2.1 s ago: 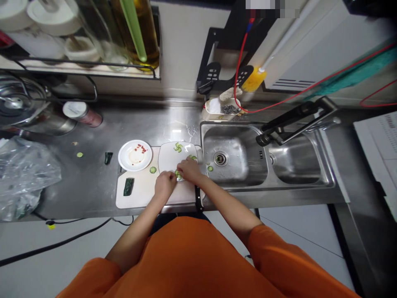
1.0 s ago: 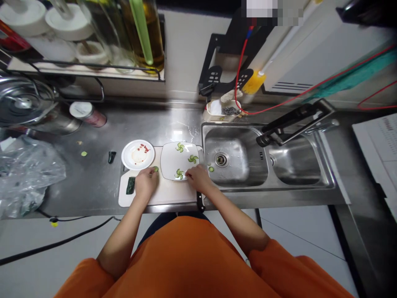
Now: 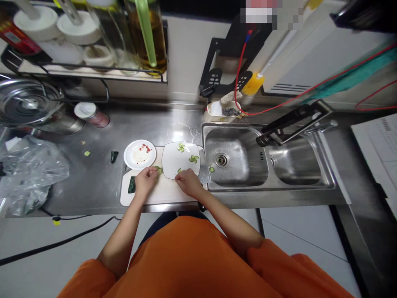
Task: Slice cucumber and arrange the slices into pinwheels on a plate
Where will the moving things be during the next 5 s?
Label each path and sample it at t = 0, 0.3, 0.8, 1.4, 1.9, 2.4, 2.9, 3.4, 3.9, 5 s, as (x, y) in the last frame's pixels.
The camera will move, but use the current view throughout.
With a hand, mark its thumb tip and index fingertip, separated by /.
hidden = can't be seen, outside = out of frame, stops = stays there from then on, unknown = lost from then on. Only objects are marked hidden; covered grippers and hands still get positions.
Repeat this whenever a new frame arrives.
thin cucumber slice: (160, 171) (169, 172) (171, 171) (169, 163) (168, 160) stops
left hand: (158, 171)/(156, 170) (170, 170)/(167, 169) (170, 169)/(172, 170) (166, 163)/(165, 161) (163, 161)/(165, 161) (163, 161)/(164, 159) (165, 160)/(165, 160) (165, 160)/(165, 160) (165, 160)/(165, 160) (156, 171)/(154, 167)
right hand: (178, 180)/(176, 181) (171, 169)/(171, 170) (173, 169)/(173, 170) (173, 160)/(172, 161) (171, 156)/(170, 158) (171, 156)/(171, 158) (174, 164)/(171, 162) (175, 165)/(169, 159) (174, 165)/(168, 160) (177, 171)/(176, 170)

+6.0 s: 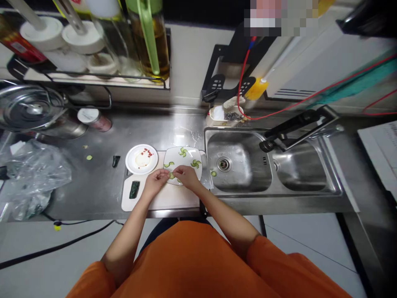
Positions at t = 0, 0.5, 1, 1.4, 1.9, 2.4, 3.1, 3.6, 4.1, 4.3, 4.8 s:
thin cucumber slice: (171, 175) (173, 174) (171, 166) stops
left hand: (171, 174)/(169, 173) (173, 171)/(172, 172) (168, 165)/(168, 164) (166, 163)/(167, 162) (166, 163)/(167, 161) (166, 163)/(168, 161) (167, 162)/(168, 162) (166, 162)/(168, 162) (153, 161)/(155, 160) (147, 160)/(146, 159) (151, 155)/(149, 157)

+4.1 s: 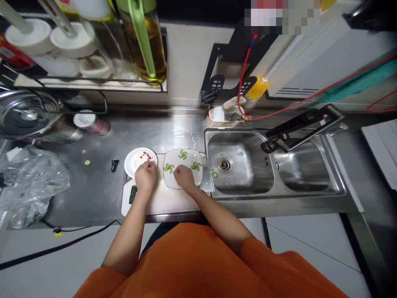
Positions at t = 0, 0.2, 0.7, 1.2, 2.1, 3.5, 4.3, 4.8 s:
small red chili piece: hidden hidden hidden (156, 165) (169, 169) stops
left hand: (152, 165)/(154, 163) (145, 164)/(145, 163) (150, 158)/(148, 160) (153, 163)/(154, 164) (166, 170)/(167, 170) (165, 170)/(169, 166) stops

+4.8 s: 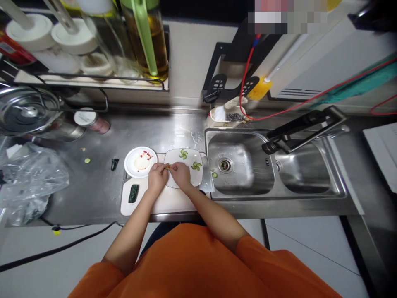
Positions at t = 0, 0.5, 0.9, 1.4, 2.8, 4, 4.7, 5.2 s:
left hand: (165, 169)/(169, 165) (163, 169)/(166, 165) (145, 160)/(145, 160) (148, 156)/(149, 158) (179, 156)/(180, 155) (180, 154)/(180, 153) (182, 155)/(183, 154) (183, 155)/(184, 154)
right hand: (172, 168)/(171, 169) (174, 169)/(173, 170) (177, 171)/(175, 172) (179, 171)/(177, 173) (186, 160)/(183, 157) (186, 159)/(183, 155) (188, 153)/(186, 154) (188, 154)/(185, 154)

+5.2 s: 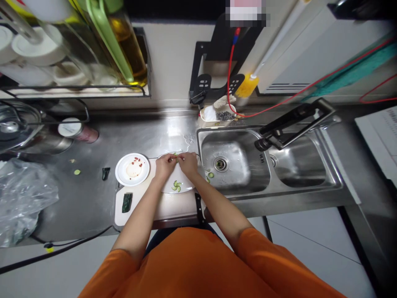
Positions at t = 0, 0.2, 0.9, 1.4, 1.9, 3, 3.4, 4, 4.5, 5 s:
small red chili piece: hidden hidden hidden hidden hidden hidden hidden hidden (178, 172) (191, 170)
left hand: (175, 159)/(176, 157) (175, 158)/(176, 157) (173, 158)/(174, 157) (171, 159)/(172, 158) (170, 160)/(170, 157) (167, 160)/(169, 157) (141, 166)/(143, 165) (136, 161)/(137, 162) (175, 174)/(177, 173) (187, 174)/(190, 172)
right hand: (180, 157)/(178, 157) (180, 157)/(178, 157) (180, 157)/(178, 158) (179, 156)/(178, 158) (178, 158)/(178, 158) (180, 157)/(178, 157) (179, 171)/(176, 172) (176, 186)/(174, 187) (190, 180)/(187, 180) (194, 172)/(193, 173)

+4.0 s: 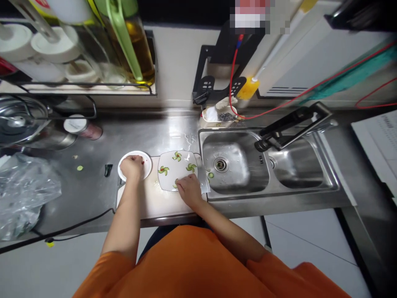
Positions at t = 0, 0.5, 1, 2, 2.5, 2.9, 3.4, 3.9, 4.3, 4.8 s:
small red chili piece: hidden (180, 170) (192, 169) stops
small red chili piece: hidden hidden hidden hidden hidden hidden hidden hidden (154, 162) (178, 185)
left hand: (139, 158)/(139, 160) (178, 172)/(179, 171) (189, 172)/(192, 170) (190, 169)/(194, 164) (189, 168)/(192, 165) (188, 169)/(192, 166) (151, 168)/(152, 168) (142, 159)/(140, 159) (152, 163)/(152, 162) (177, 186)/(177, 185)
right hand: (178, 183)/(176, 185) (191, 178)/(189, 178) (196, 171)/(194, 171) (195, 169)/(195, 171) (195, 168)/(195, 170) (195, 169)/(196, 171) (191, 175)/(191, 177) (185, 182)/(186, 183) (188, 182)/(189, 183) (184, 184)/(183, 185)

